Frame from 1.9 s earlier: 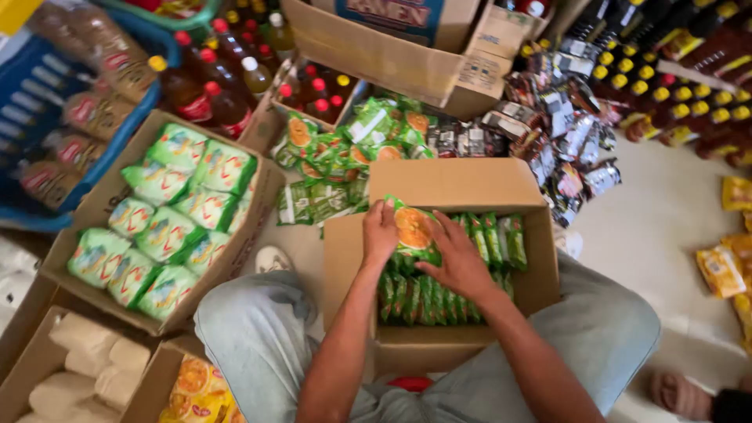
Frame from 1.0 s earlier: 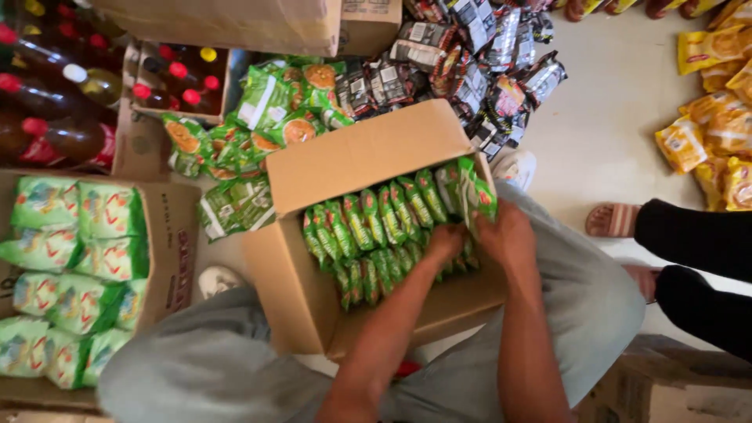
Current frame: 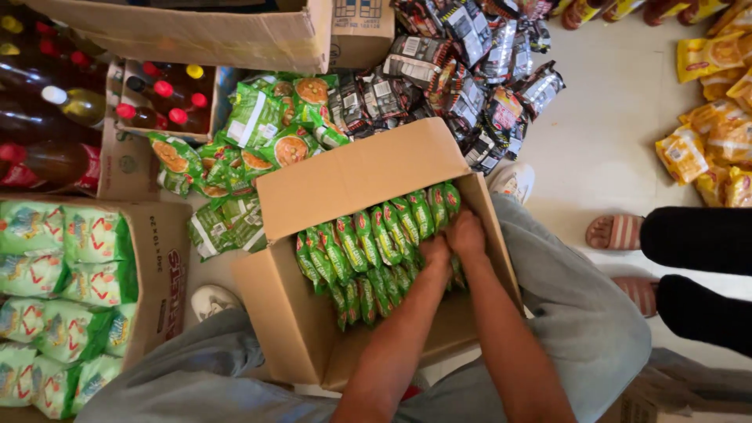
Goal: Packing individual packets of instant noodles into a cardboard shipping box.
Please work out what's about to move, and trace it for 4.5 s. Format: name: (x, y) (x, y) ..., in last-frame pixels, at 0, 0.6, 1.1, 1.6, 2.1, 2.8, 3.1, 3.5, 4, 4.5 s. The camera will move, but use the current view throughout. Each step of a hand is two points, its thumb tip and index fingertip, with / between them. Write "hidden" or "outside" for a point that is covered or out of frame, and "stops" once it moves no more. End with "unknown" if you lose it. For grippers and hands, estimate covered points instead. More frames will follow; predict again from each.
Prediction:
green instant noodle packet: (451, 201) (451, 199) (458, 200) (466, 201) stops
green instant noodle packet: (244, 221) (244, 221) (244, 221) (244, 221) (243, 244) (248, 255) (217, 258) (206, 266) (273, 281) (323, 269)
left hand: (443, 229)/(437, 224) (450, 243)/(457, 250) (389, 246)/(400, 243) (213, 295)/(216, 286) (271, 275)/(272, 272) (222, 272)/(231, 278) (176, 281)/(198, 282) (149, 308)/(171, 296) (205, 320)/(230, 293) (254, 299)/(281, 285)
right hand: (442, 226)/(461, 214) (444, 211)/(451, 212) (412, 215)/(406, 201) (230, 252)/(224, 243) (234, 245)/(230, 233) (249, 252)/(241, 241) (204, 254)/(198, 231) (209, 256)/(207, 246) (274, 261)/(276, 259) (337, 260)/(339, 254)

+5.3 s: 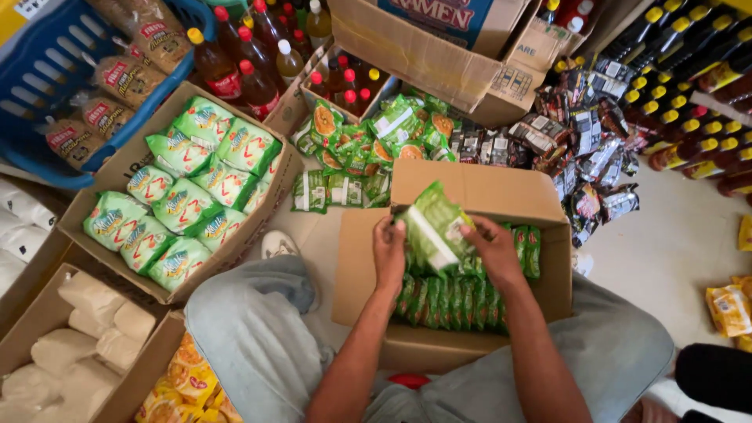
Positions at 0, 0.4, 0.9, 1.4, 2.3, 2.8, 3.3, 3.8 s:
green instant noodle packet: (436, 228) (442, 263) (416, 288) (401, 275) hidden hidden hidden hidden
green instant noodle packet: (309, 192) (309, 192) (309, 192) (309, 192) (309, 192) (309, 192) (309, 192) (320, 213)
left hand: (401, 225)/(396, 218) (420, 246)/(431, 249) (410, 283)/(407, 281) (403, 278)/(399, 275) (409, 281)/(390, 276) (355, 239)/(358, 233) (318, 229)/(312, 229) (311, 226)/(317, 228)
right hand: (460, 231)/(458, 223) (453, 256)/(454, 255) (419, 288)/(428, 291) (401, 281)/(408, 278) (403, 286)/(403, 281) (385, 223)/(385, 222) (322, 192)/(323, 189) (312, 191)/(302, 181)

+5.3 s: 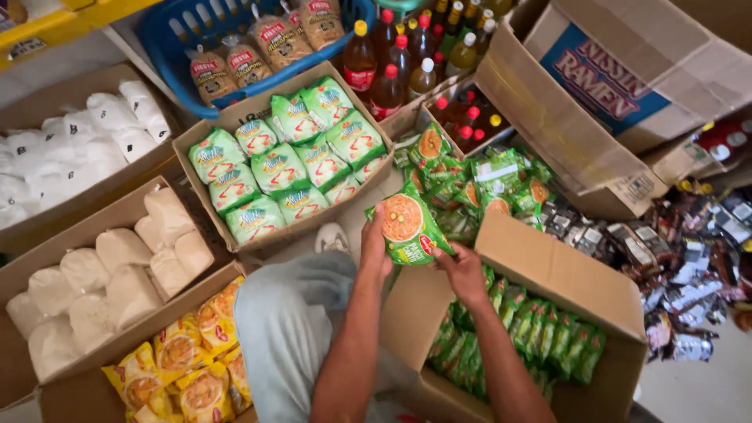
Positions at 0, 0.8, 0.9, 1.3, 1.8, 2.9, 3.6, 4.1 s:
green instant noodle packet: (408, 227) (469, 269) (485, 270) (512, 299) (491, 353) (454, 336) (456, 328) hidden
left hand: (378, 208)/(393, 204) (447, 252)/(452, 248) (470, 281)/(469, 258) (497, 324)/(499, 310) (486, 379)/(473, 369) (445, 364)/(443, 368) (462, 372)/(453, 369) (470, 310)/(463, 309)
right hand: (435, 250)/(431, 248) (505, 249)/(496, 250) (522, 248)/(513, 247) (547, 278)/(539, 278) (505, 341)/(494, 352) (447, 347)/(451, 346) (448, 339)/(450, 338) (473, 310)/(471, 306)

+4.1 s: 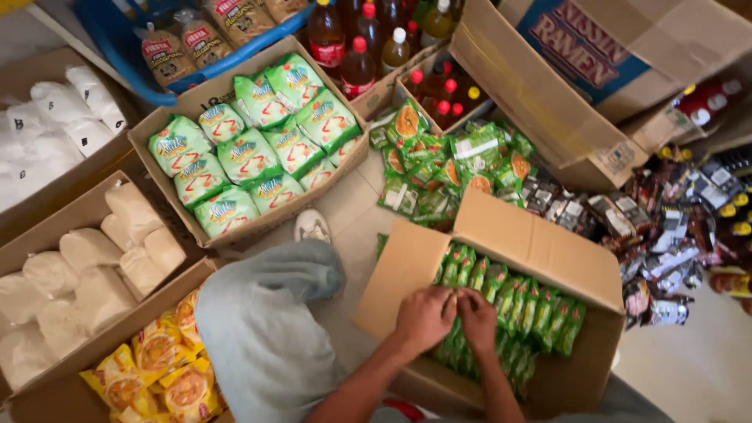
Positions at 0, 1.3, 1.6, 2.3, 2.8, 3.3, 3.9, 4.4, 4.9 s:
green instant noodle packet: (407, 123) (407, 146) (405, 150) (488, 181) (524, 226) (529, 262) (507, 301) (475, 333) (469, 342)
left hand: (455, 299)/(449, 298) (389, 148)/(391, 151) (382, 142)/(399, 153) (459, 151)/(468, 164) (494, 214)/(484, 227) (523, 259)/(505, 270) (523, 278)/(521, 283) (491, 334)/(487, 323) (486, 346)/(476, 342)
right hand: (461, 295)/(458, 291) (420, 143)/(422, 140) (424, 146)/(425, 145) (548, 181)/(526, 183) (606, 233)/(575, 230) (574, 295)/(575, 286) (512, 326)/(530, 299) (486, 339)/(487, 329) (477, 344)/(473, 342)

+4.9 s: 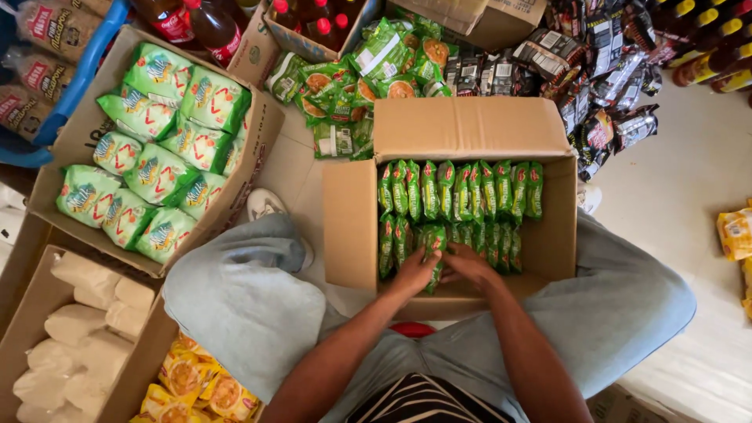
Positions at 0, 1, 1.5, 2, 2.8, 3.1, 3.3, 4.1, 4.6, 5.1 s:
green instant noodle packet: (432, 253) (415, 237) hidden hidden hidden hidden hidden hidden hidden hidden
green instant noodle packet: (286, 75) (286, 75) (286, 75) (286, 75) (286, 75) (302, 100) (303, 127) (311, 124) (327, 129) (380, 157)
green instant noodle packet: (318, 85) (318, 85) (318, 85) (318, 85) (322, 107) (334, 113) (325, 111) (320, 101) stops
left hand: (439, 252)/(435, 251) (432, 253)/(426, 254) (407, 224)/(401, 212) (305, 140)/(303, 136) (306, 118)/(304, 114) (320, 132)/(322, 131) (333, 151)/(336, 151) (298, 135)/(304, 134) (289, 121)/(303, 117) (330, 137)/(345, 140)
right hand: (435, 252)/(435, 251) (418, 249)/(424, 245) (421, 214)/(417, 208) (323, 108)/(320, 100) (318, 99)/(310, 79) (321, 111)/(321, 97) (328, 124)/(322, 110) (307, 99)/(311, 105) (314, 98)/(313, 100) (389, 130)/(385, 133)

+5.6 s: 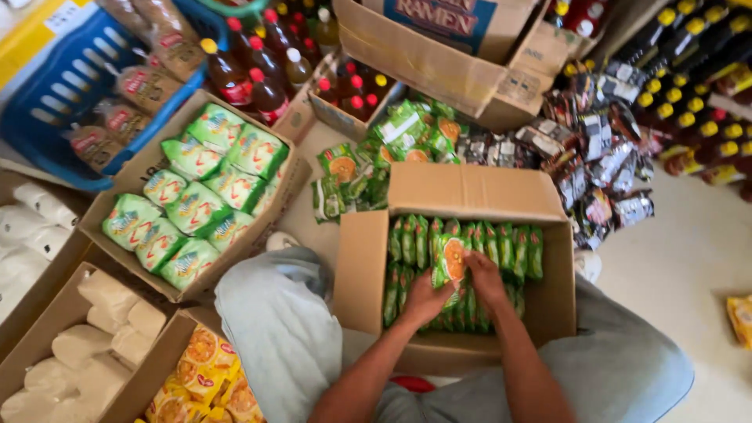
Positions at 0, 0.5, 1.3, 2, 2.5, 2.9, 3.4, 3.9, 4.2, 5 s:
green instant noodle packet: (449, 261) (449, 297) (443, 291) (441, 297) (435, 295) hidden hidden hidden hidden hidden
green instant noodle packet: (327, 199) (327, 199) (327, 199) (327, 199) (327, 199) (327, 199) (327, 199) (319, 215) (317, 216) (305, 193)
left hand: (457, 282)/(452, 269) (459, 323)/(456, 312) (450, 316)/(433, 312) (443, 311)/(434, 315) (436, 310)/(433, 314) (419, 270)/(419, 267) (310, 218)/(306, 216) (312, 231)/(303, 228) (317, 223)/(305, 227) (301, 195)/(293, 190)
right hand: (468, 254)/(459, 258) (455, 292)/(451, 301) (441, 298)/(442, 306) (441, 307)/(443, 312) (440, 291)/(447, 290) (434, 264)/(433, 259) (330, 193)/(328, 186) (329, 213)/(330, 198) (331, 200)/(326, 200) (326, 199)/(326, 175)

